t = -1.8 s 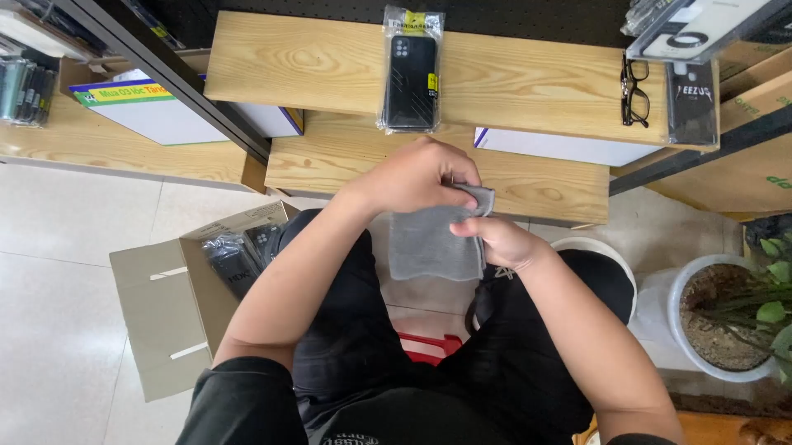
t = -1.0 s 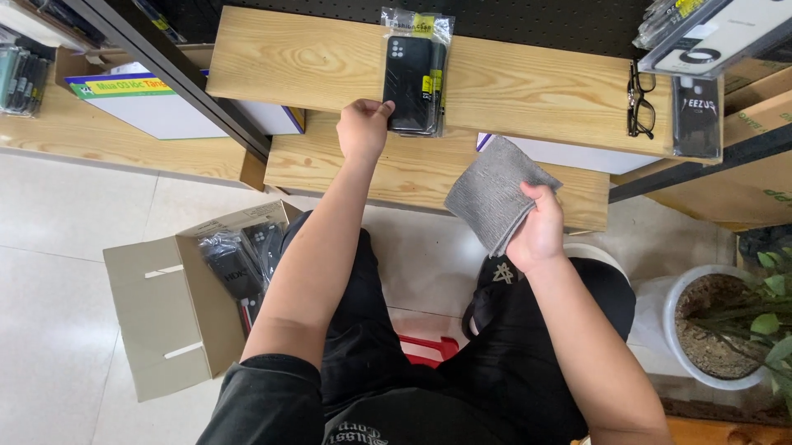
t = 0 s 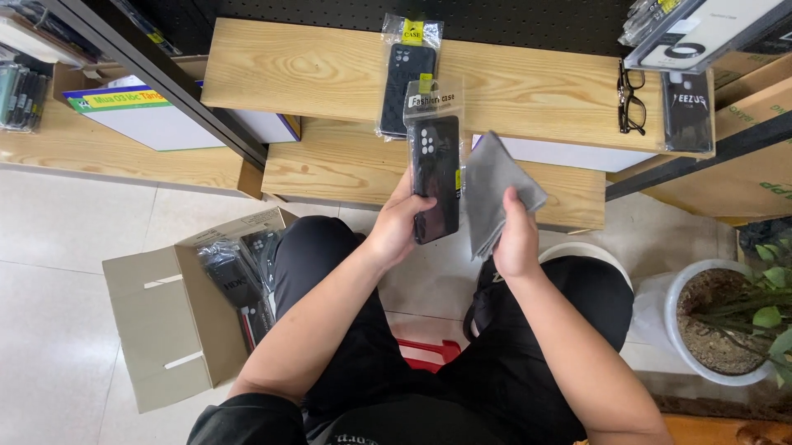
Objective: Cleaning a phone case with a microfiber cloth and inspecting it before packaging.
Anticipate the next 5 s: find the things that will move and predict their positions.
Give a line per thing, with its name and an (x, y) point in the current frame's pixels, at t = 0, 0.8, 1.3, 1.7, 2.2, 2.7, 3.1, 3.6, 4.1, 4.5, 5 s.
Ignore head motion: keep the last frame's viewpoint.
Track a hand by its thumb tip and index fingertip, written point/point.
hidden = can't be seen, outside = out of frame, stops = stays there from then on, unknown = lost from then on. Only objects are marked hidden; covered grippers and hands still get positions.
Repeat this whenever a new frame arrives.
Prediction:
grey microfiber cloth: (497, 188) (433, 219) (467, 176) (435, 214) (437, 241) (463, 170) (405, 234) (473, 171) (503, 176) (431, 215) (496, 165)
black phone case in clear 'Fashion case' bag: (437, 173) (439, 167) (455, 221) (439, 169) (388, 151) (452, 218) (395, 157) (452, 221) (435, 190) (439, 171) (471, 228)
left hand: (437, 204)/(435, 151) (391, 172)/(428, 147) (443, 203)/(467, 182) (397, 169)/(438, 157) (360, 150)/(368, 120) (442, 200)/(467, 183) (352, 144)/(388, 132) (451, 206)/(467, 181) (417, 169)/(442, 166) (403, 170)/(455, 166) (484, 239)/(494, 197)
right hand: (502, 189)/(503, 174) (398, 263)/(400, 211) (446, 205)/(466, 147) (406, 255)/(402, 206) (452, 251)/(415, 222) (444, 210)/(454, 149) (385, 281)/(380, 230) (457, 195)/(478, 139) (494, 200)/(494, 148) (401, 250)/(410, 197) (499, 170)/(482, 141)

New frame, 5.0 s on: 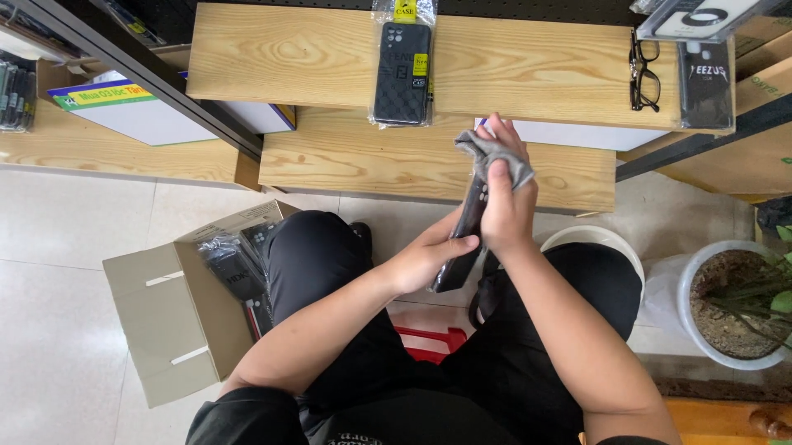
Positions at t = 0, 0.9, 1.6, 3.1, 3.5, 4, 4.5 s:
grey microfiber cloth: (495, 155) (446, 206) (519, 168) (516, 163) (514, 178) (496, 187) (450, 218)
black phone case in clear 'Fashion case' bag: (468, 225) (409, 152) (468, 206) (464, 194) (384, 133) (360, 125) (390, 143)
left hand: (484, 235)/(494, 188) (397, 166)/(400, 127) (457, 218)/(467, 178) (450, 198)/(460, 172) (375, 145)/(365, 109) (349, 139)/(329, 105) (380, 160)/(365, 122)
right hand: (498, 160)/(480, 128) (442, 229)/(453, 175) (529, 153)/(521, 136) (511, 149)/(505, 129) (575, 157)/(541, 133) (490, 184)/(507, 167) (461, 231)/(445, 209)

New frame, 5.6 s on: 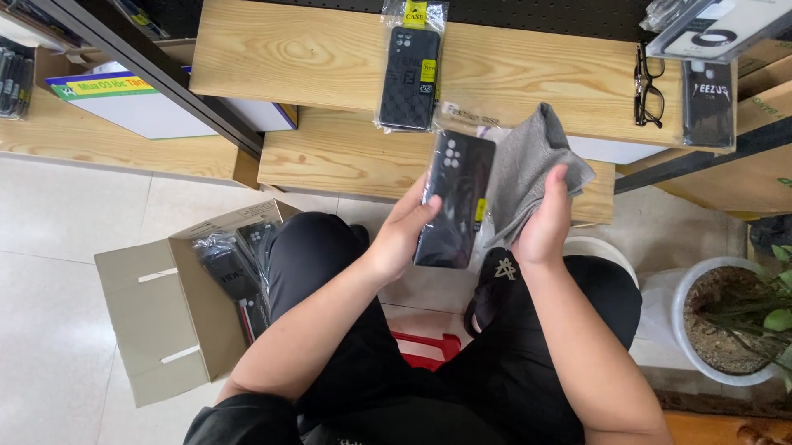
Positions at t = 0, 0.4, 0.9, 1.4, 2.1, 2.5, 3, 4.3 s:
grey microfiber cloth: (530, 167) (424, 230) (506, 167) (421, 234) (515, 173) (441, 246) (427, 245) (480, 211)
black phone case in clear 'Fashion case' bag: (455, 195) (430, 169) (468, 239) (432, 169) (470, 233) (415, 180) (395, 165) (436, 207)
left hand: (439, 194)/(447, 158) (409, 178)/(426, 151) (480, 223)/(498, 191) (415, 176)/(432, 153) (476, 233)/(474, 172) (399, 166)/(403, 124) (398, 175)/(375, 134) (450, 204)/(431, 158)
right hand: (558, 180)/(545, 152) (396, 265)/(400, 212) (500, 176)/(498, 134) (403, 261)/(409, 211) (534, 170)/(533, 164) (459, 246)/(444, 187) (426, 267)/(413, 215) (480, 216)/(469, 174)

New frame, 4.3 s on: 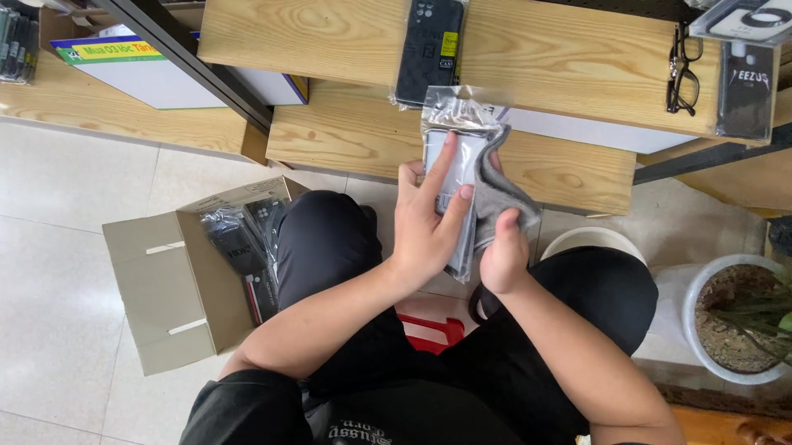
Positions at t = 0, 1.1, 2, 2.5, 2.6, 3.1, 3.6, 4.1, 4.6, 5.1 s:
grey microfiber cloth: (499, 198) (504, 192) (454, 255) (428, 254) (429, 246) (437, 246) (496, 208) (525, 191) (474, 199) (477, 201)
black phone case in clear 'Fashion case' bag: (453, 192) (453, 188) (380, 136) (390, 140) (387, 140) (385, 140) (453, 194) (481, 210) (463, 224) (465, 214)
left hand: (467, 189)/(450, 140) (468, 187)/(447, 134) (369, 119)/(356, 87) (387, 133)/(368, 95) (387, 134)/(364, 95) (394, 142)/(362, 99) (464, 192)/(443, 140) (479, 210)/(474, 156) (454, 220)/(476, 189) (459, 216)/(483, 205)
right hand: (499, 203)/(490, 159) (539, 208)/(514, 135) (496, 248)/(435, 221) (443, 271)/(417, 221) (434, 278)/(414, 223) (444, 264)/(417, 222) (503, 220)/(480, 168) (526, 204)/(526, 153) (482, 233)/(463, 169) (463, 254)/(448, 188)

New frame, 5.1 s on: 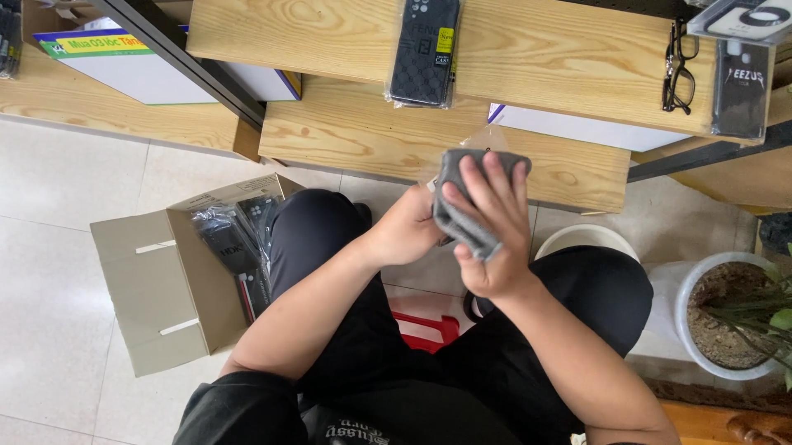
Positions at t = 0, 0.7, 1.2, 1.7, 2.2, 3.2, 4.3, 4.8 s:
grey microfiber cloth: (473, 200) (457, 217) (516, 185) (481, 194) (471, 207) (477, 194) (495, 201) (493, 182)
black phone case in clear 'Fashion case' bag: (460, 213) (445, 230) (453, 221) (447, 251) (445, 268) (451, 254) (444, 208) (464, 225)
left hand: (455, 215)/(479, 203) (453, 215)/(478, 194) (459, 212)/(485, 167) (451, 231)/(479, 200) (452, 245)/(477, 209) (452, 238)/(478, 193) (438, 208)/(452, 128) (459, 238)/(493, 152)
right hand: (458, 254)/(444, 186) (446, 269)/(421, 212) (539, 173)/(512, 150) (479, 251)/(443, 199) (462, 269)/(426, 225) (494, 245)/(451, 199) (509, 230)/(490, 156) (486, 199)/(501, 141)

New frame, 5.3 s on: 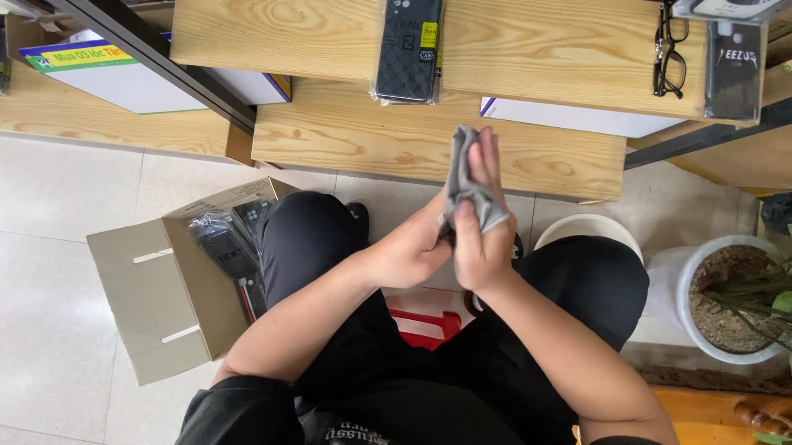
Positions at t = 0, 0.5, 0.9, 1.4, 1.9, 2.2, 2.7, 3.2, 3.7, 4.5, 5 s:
grey microfiber cloth: (468, 185) (525, 157) (533, 153) (457, 191) (467, 196) (458, 213) (497, 185) (440, 195) (417, 243) (436, 224) (509, 214)
black phone case in clear 'Fashion case' bag: (448, 225) (438, 213) (429, 214) (438, 253) (440, 253) (426, 267) (444, 234) (431, 244) (447, 187) (456, 177) (444, 194)
left hand: (451, 233)/(485, 167) (428, 217)/(446, 133) (420, 211)/(434, 123) (434, 237)/(457, 180) (444, 242)/(475, 206) (448, 246)/(482, 221) (438, 230)/(460, 155) (443, 209)/(457, 136) (456, 207)/(465, 137) (456, 210)/(449, 130) (439, 193)/(441, 125)
right hand: (467, 202)/(476, 144) (569, 131)/(527, 117) (543, 144)/(557, 121) (461, 241)/(432, 197) (480, 236)/(447, 200) (453, 274)/(424, 229) (515, 193)/(486, 152) (450, 235)/(438, 166) (429, 315)/(383, 247) (436, 278)/(409, 212) (569, 225)/(531, 161)

